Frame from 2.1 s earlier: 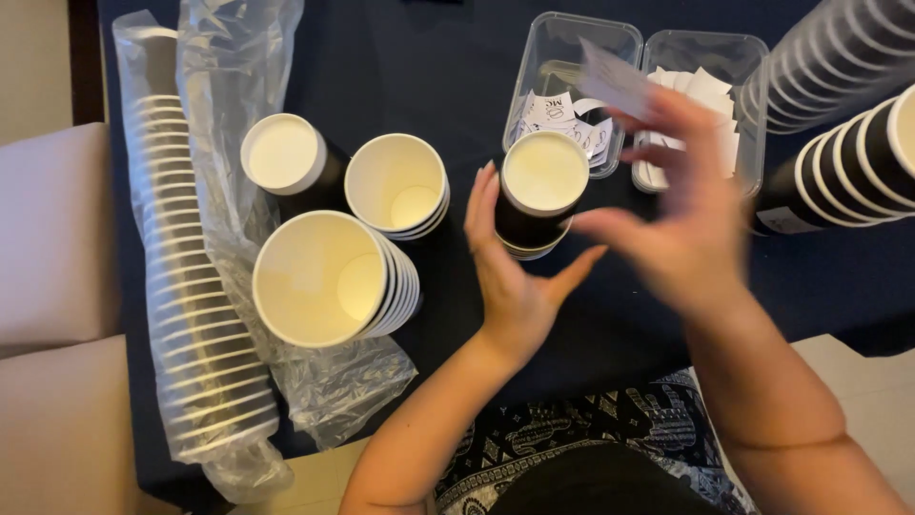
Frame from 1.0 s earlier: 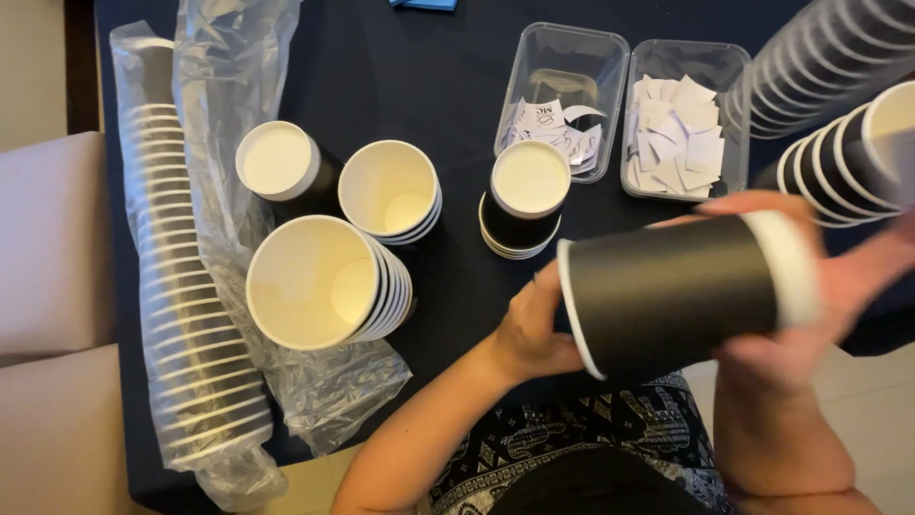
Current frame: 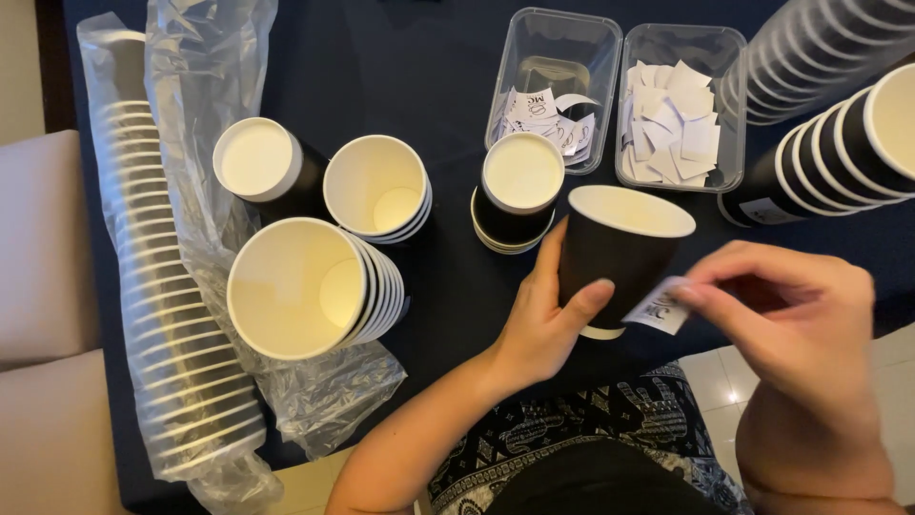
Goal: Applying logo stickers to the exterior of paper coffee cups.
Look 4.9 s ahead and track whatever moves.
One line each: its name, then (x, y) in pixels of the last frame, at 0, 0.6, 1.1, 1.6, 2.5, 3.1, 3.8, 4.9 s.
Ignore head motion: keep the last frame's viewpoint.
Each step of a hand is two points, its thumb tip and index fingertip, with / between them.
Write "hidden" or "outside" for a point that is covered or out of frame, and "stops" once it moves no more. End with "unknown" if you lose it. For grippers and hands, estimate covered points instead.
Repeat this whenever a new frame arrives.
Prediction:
black paper cup: (618, 257) (620, 267) (618, 265) (613, 257) (605, 255) (600, 253) (692, 210) (368, 182)
white MC logo sticker: (662, 305) (627, 293) (623, 286) (625, 269) (608, 265) (604, 272) (659, 276) hidden
left hand: (600, 282)/(576, 213) (597, 302)/(581, 220) (603, 279)/(580, 218) (597, 270)/(572, 208) (571, 259)/(573, 207) (555, 267)/(550, 208) (531, 278)/(568, 218) (572, 257)/(585, 229)
right hand: (672, 292)/(682, 297) (630, 281)/(645, 276) (627, 267)/(645, 278) (614, 259)/(707, 219) (632, 256)/(681, 258) (587, 268)/(689, 242) (736, 284)/(787, 109) (577, 87)/(580, 100)

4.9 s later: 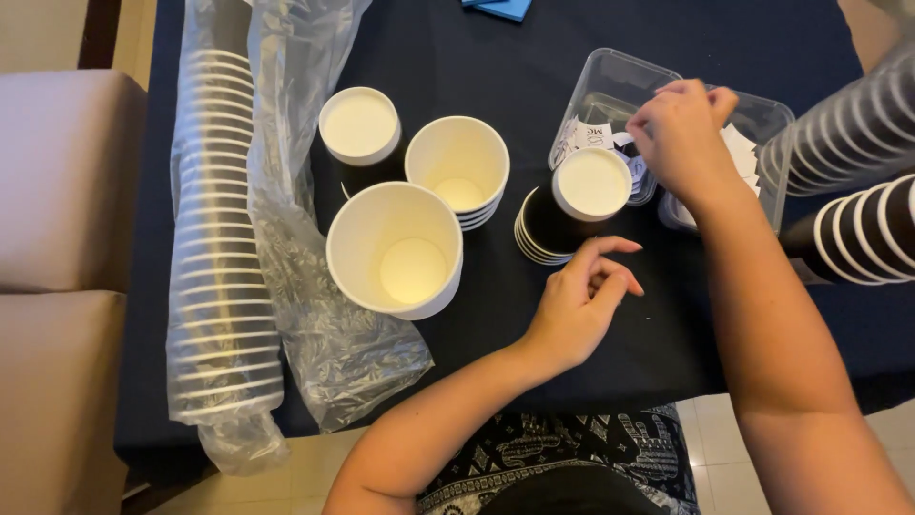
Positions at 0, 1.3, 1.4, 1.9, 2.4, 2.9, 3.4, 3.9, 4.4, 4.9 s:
white MC logo sticker: hidden (641, 267) (634, 268) (631, 266) (634, 267) (635, 268) (645, 266) (662, 278) (664, 255) (651, 252)
left hand: (621, 277)/(637, 253) (641, 276)/(647, 259) (646, 281)/(646, 260) (645, 291)/(636, 254) (648, 293)/(639, 256) (648, 294)/(641, 256) (656, 298)/(655, 268) (650, 281)/(650, 280) (642, 287)/(633, 274) (637, 289)/(629, 277)
right hand: (634, 126)/(635, 138) (657, 279)/(661, 277) (654, 282)/(659, 281) (664, 292)/(660, 292) (667, 296)/(663, 296) (670, 295)/(665, 293) (671, 294)/(672, 297) (698, 291)/(699, 295) (736, 228)/(727, 223) (704, 266)/(709, 258)

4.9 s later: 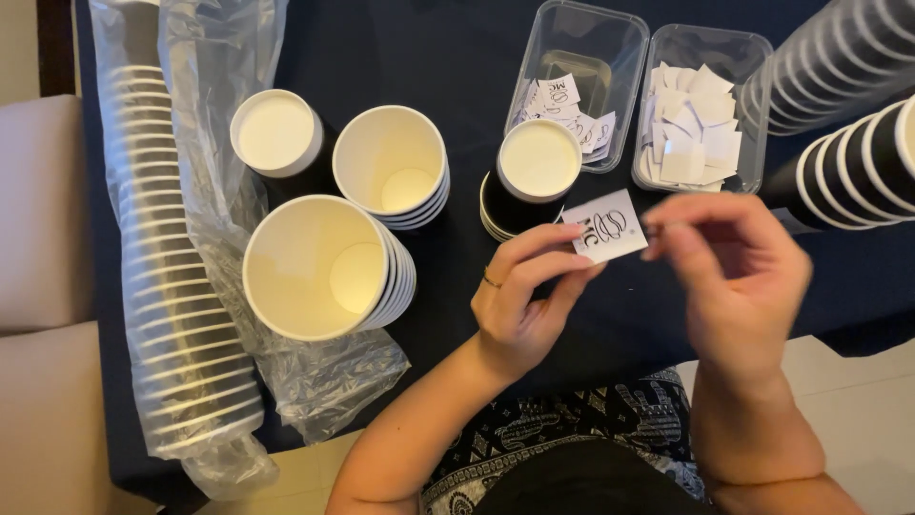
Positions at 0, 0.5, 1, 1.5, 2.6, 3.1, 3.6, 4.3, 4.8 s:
black paper cup: (533, 173) (533, 173) (544, 167) (733, 197) (630, 236) (638, 250) stops
white MC logo sticker: (605, 227) (632, 52) (584, 44) hidden (788, 236) (700, 282) (652, 270) (657, 270) (637, 269)
left hand: (595, 269)/(583, 258) (588, 230)/(491, 181) (561, 215)/(494, 150) (606, 275)/(524, 214) (572, 236)/(598, 197) (605, 253)/(603, 191) (611, 266)/(599, 191) (625, 268)/(595, 190) (614, 260)/(603, 191)
right hand: (666, 235)/(672, 224) (552, 200)/(651, 87) (516, 187)/(601, 56) (839, 273)/(902, 142) (642, 298)/(792, 254) (727, 261)/(731, 271) (656, 256)/(680, 271) (631, 239)/(686, 270) (673, 251)/(712, 270)

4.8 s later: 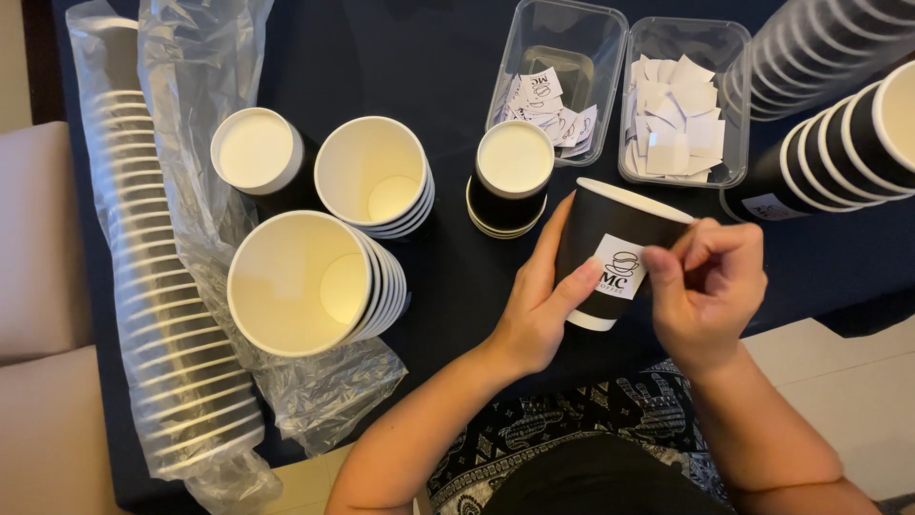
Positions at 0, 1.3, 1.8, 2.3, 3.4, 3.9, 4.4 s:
black paper cup: (618, 252) (630, 245) (556, 60) (384, 138) (367, 162) stops
white MC logo sticker: (618, 267) (620, 291) (491, 159) hidden hidden hidden hidden
white MC logo sticker: hidden hidden hidden hidden hidden (580, 81) (569, 239)
left hand: (592, 261)/(581, 191) (581, 283)/(564, 196) (561, 235)/(602, 226) (578, 249)/(593, 265) (586, 247)/(609, 237) (600, 256)/(601, 211) (592, 261)/(584, 243)
right hand: (653, 248)/(693, 265) (646, 285)/(716, 183) (527, 160)/outside (392, 201)/(409, 41) (559, 116)/(543, 81) (590, 70)/(596, 69) (610, 259)/(603, 257)

